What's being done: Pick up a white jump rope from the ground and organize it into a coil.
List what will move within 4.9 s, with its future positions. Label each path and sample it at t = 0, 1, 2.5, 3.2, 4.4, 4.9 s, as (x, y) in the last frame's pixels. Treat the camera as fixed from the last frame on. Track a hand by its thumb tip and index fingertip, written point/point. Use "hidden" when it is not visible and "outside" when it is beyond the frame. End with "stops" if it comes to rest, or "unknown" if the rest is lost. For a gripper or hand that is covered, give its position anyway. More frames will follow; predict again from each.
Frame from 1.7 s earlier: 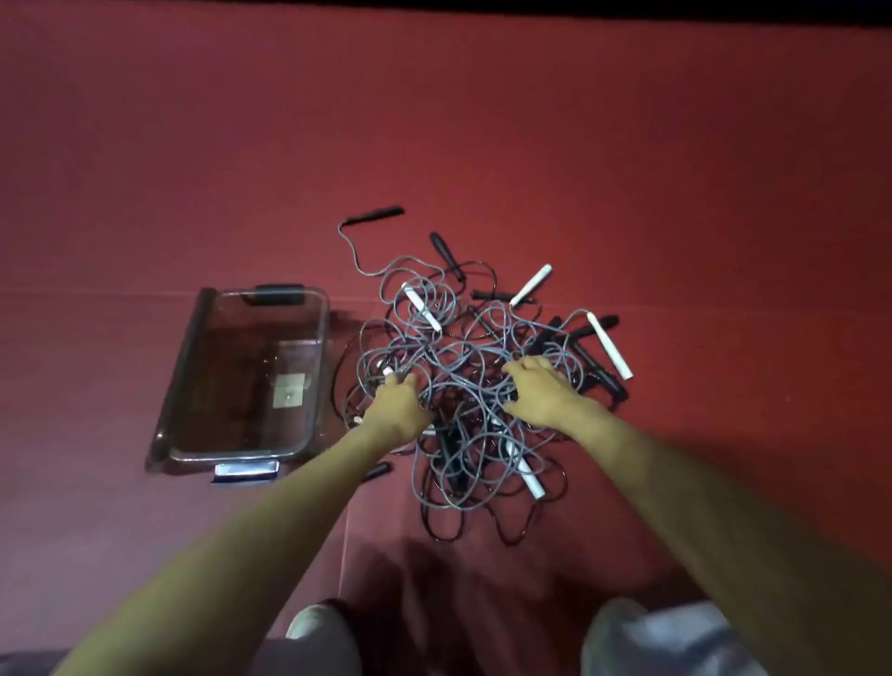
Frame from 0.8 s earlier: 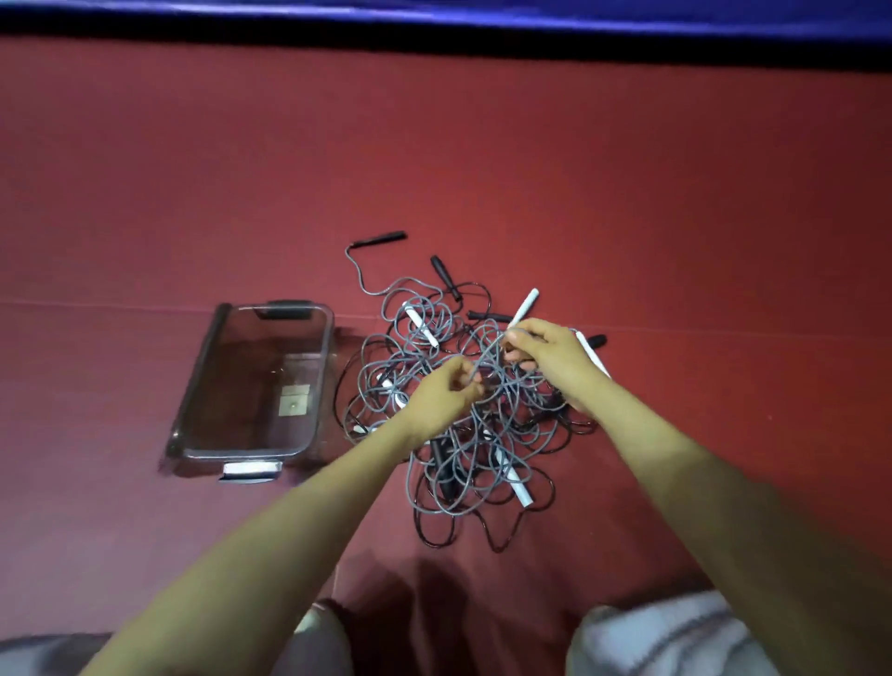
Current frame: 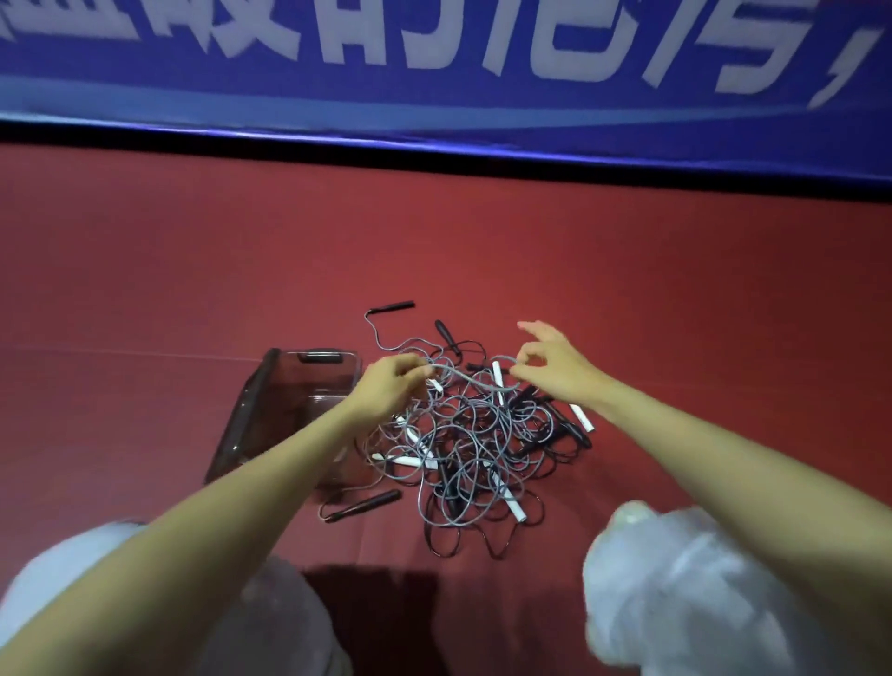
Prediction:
white-handled jump rope with gray cord: (493, 376) (478, 362) (512, 366) (532, 377) (461, 419) (497, 394)
left hand: (432, 367)/(432, 382) (454, 327)/(461, 331) (469, 307)/(478, 311) (451, 436)/(461, 432) (417, 416)/(413, 410) (411, 398)/(417, 401)
right hand: (509, 370)/(518, 380) (486, 375)/(475, 372) (487, 341)/(494, 357) (516, 363)/(513, 366) (457, 427)/(457, 422) (480, 384)/(484, 379)

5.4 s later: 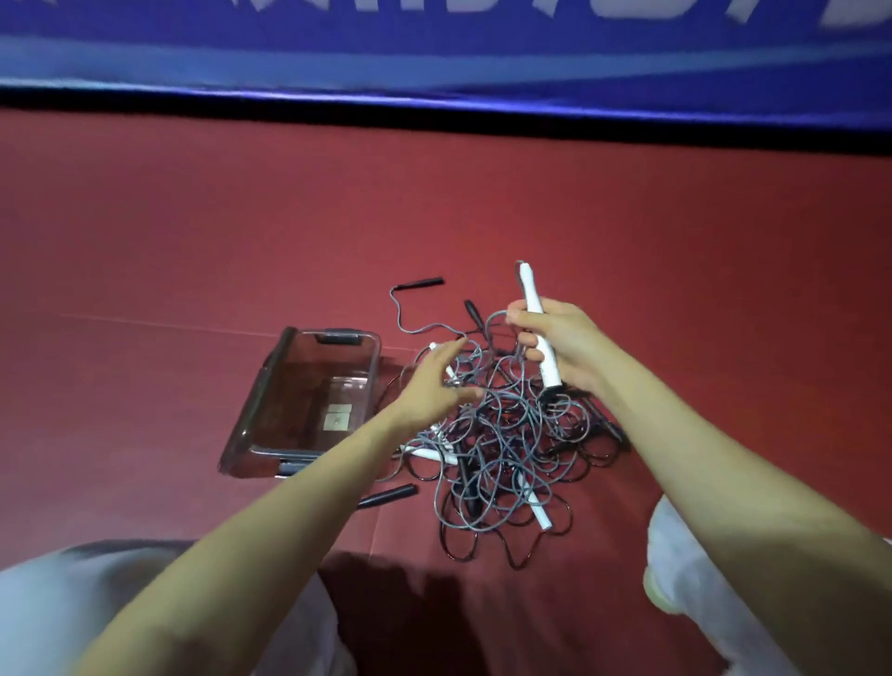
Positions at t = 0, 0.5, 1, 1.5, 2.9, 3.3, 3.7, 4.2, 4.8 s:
white-handled jump rope with gray cord: (538, 329) (600, 285) (548, 337) (550, 319) (608, 254) (532, 277) (592, 284) (545, 293) (598, 336)
left hand: (484, 393)/(471, 342) (480, 337)/(479, 330) (518, 316)/(520, 304) (444, 335)/(467, 307) (454, 350)/(451, 350) (514, 291)/(510, 293) (437, 356)/(443, 364) (513, 370)/(500, 382) (474, 385)/(466, 401)
right hand: (505, 318)/(507, 313) (570, 299)/(572, 281) (514, 351)/(500, 323) (517, 303)/(518, 320) (593, 258)/(589, 259) (517, 300)/(515, 306) (568, 322)/(578, 292) (535, 305)/(544, 324) (586, 375)/(575, 361)

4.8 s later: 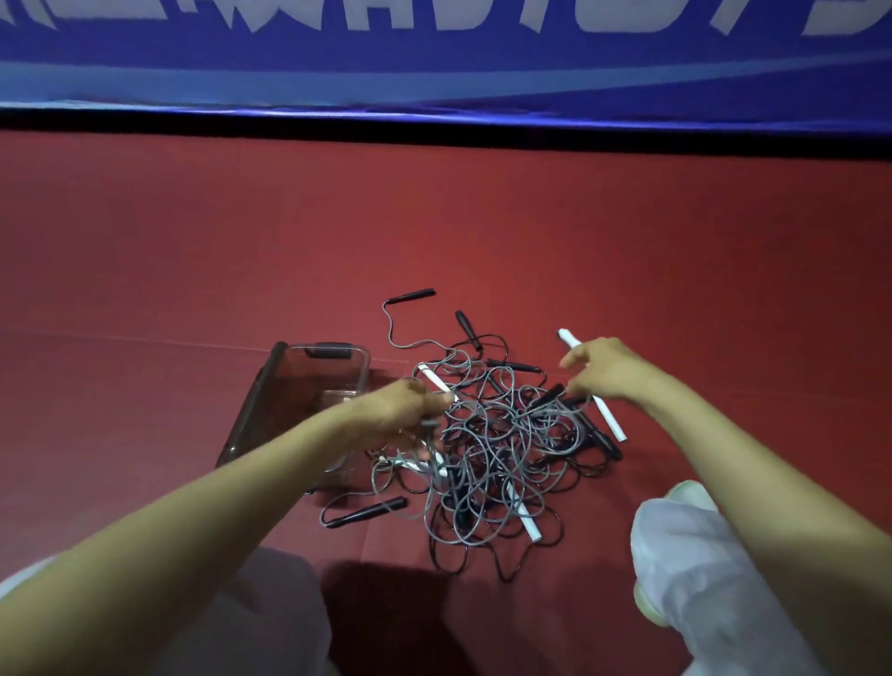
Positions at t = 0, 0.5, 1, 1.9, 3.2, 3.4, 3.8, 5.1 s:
white-handled jump rope with gray cord: (574, 350) (531, 382) (516, 395) (524, 274) (475, 322) (482, 316) (496, 325) (502, 296)
left hand: (452, 400)/(444, 417) (428, 404)/(427, 415) (453, 392)/(456, 385) (428, 265)/(433, 287) (458, 306)/(459, 293) (475, 307)/(476, 299) (446, 245)/(438, 287) (451, 249)/(453, 269)
right hand: (566, 388)/(555, 374) (535, 399)/(517, 397) (511, 404)/(499, 398) (565, 279)/(563, 248) (466, 335)/(468, 311) (474, 327)/(470, 293) (496, 332)/(478, 306) (493, 312)/(506, 311)

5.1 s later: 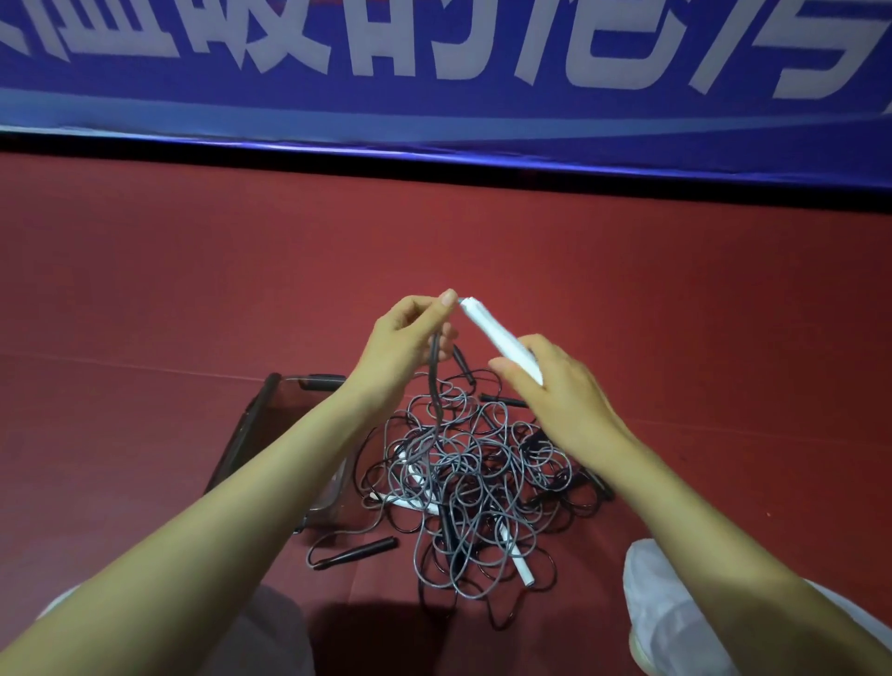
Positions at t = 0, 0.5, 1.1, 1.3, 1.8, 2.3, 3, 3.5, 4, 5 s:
white-handled jump rope with gray cord: (502, 343) (535, 303) (496, 322) (495, 332) (489, 344) (487, 326) (470, 339) (462, 328) (459, 330) (528, 281)
left hand: (454, 297)/(455, 315) (517, 380)/(511, 385) (468, 312)/(472, 318) (457, 308)/(460, 312) (438, 308)/(419, 286) (499, 341)/(512, 350) (483, 329)/(494, 334) (472, 309)/(477, 325) (468, 313)/(469, 320) (500, 335)/(533, 377)
right hand: (493, 358)/(505, 356) (510, 300)/(513, 308) (475, 352)/(494, 342) (462, 374)/(483, 353) (468, 386)/(487, 369) (484, 373)/(490, 354) (466, 381)/(482, 360) (470, 373)/(481, 377) (453, 378)/(469, 384) (503, 329)/(503, 323)

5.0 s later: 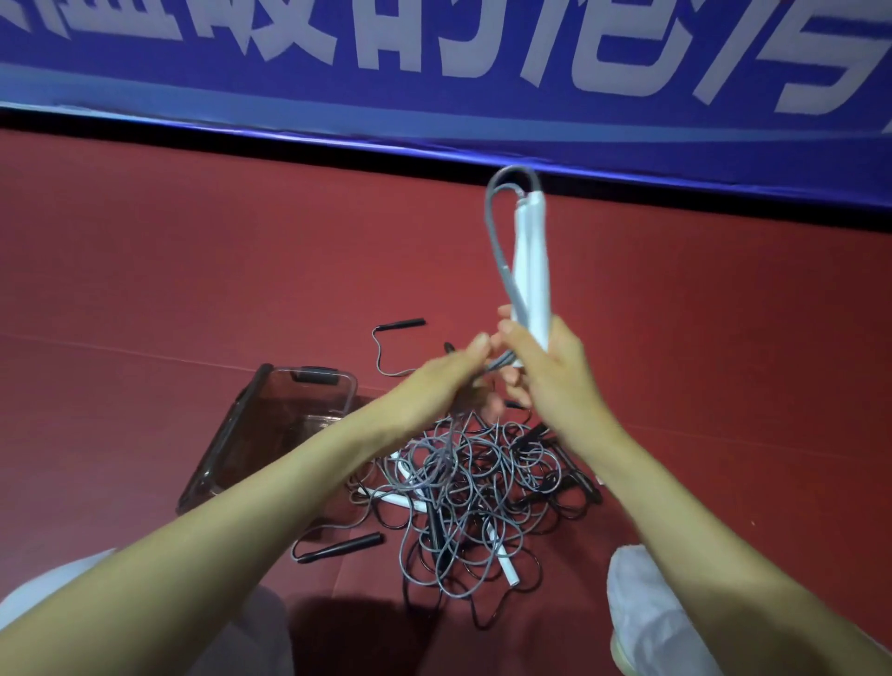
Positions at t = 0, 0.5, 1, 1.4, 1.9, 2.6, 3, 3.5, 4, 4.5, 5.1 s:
white-handled jump rope with gray cord: (527, 279) (483, 351) (447, 411) (487, 340) (484, 317) (493, 301) (446, 475) (487, 347) (504, 358) (482, 334) (490, 337)

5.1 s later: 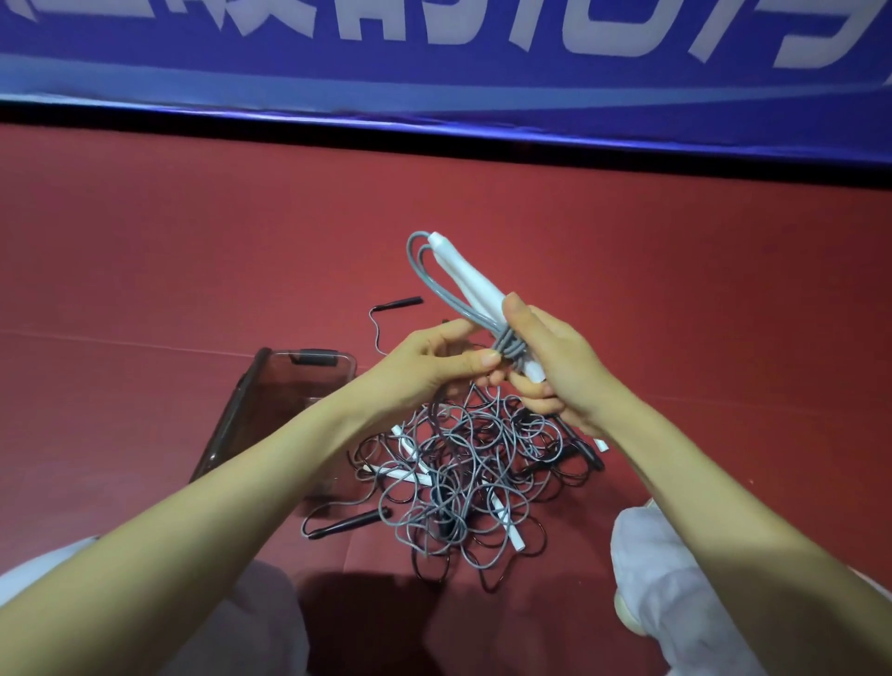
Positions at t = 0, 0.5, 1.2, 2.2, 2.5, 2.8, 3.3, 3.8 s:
white-handled jump rope with gray cord: (485, 305) (505, 275) (498, 316) (485, 294) (508, 277) (435, 411) (504, 299) (503, 299)
left hand: (500, 360)/(516, 329) (461, 363)/(477, 366) (477, 358)/(488, 388) (493, 340)/(479, 388) (453, 343)/(456, 371) (440, 376)/(418, 363) (477, 377)/(492, 381) (482, 351)/(466, 371)
right hand: (506, 300)/(492, 333) (533, 279)/(504, 332) (509, 342)/(524, 304) (505, 297)/(491, 322) (535, 270)/(496, 301) (445, 410)/(458, 441) (507, 331)/(527, 286) (503, 330)/(519, 274)

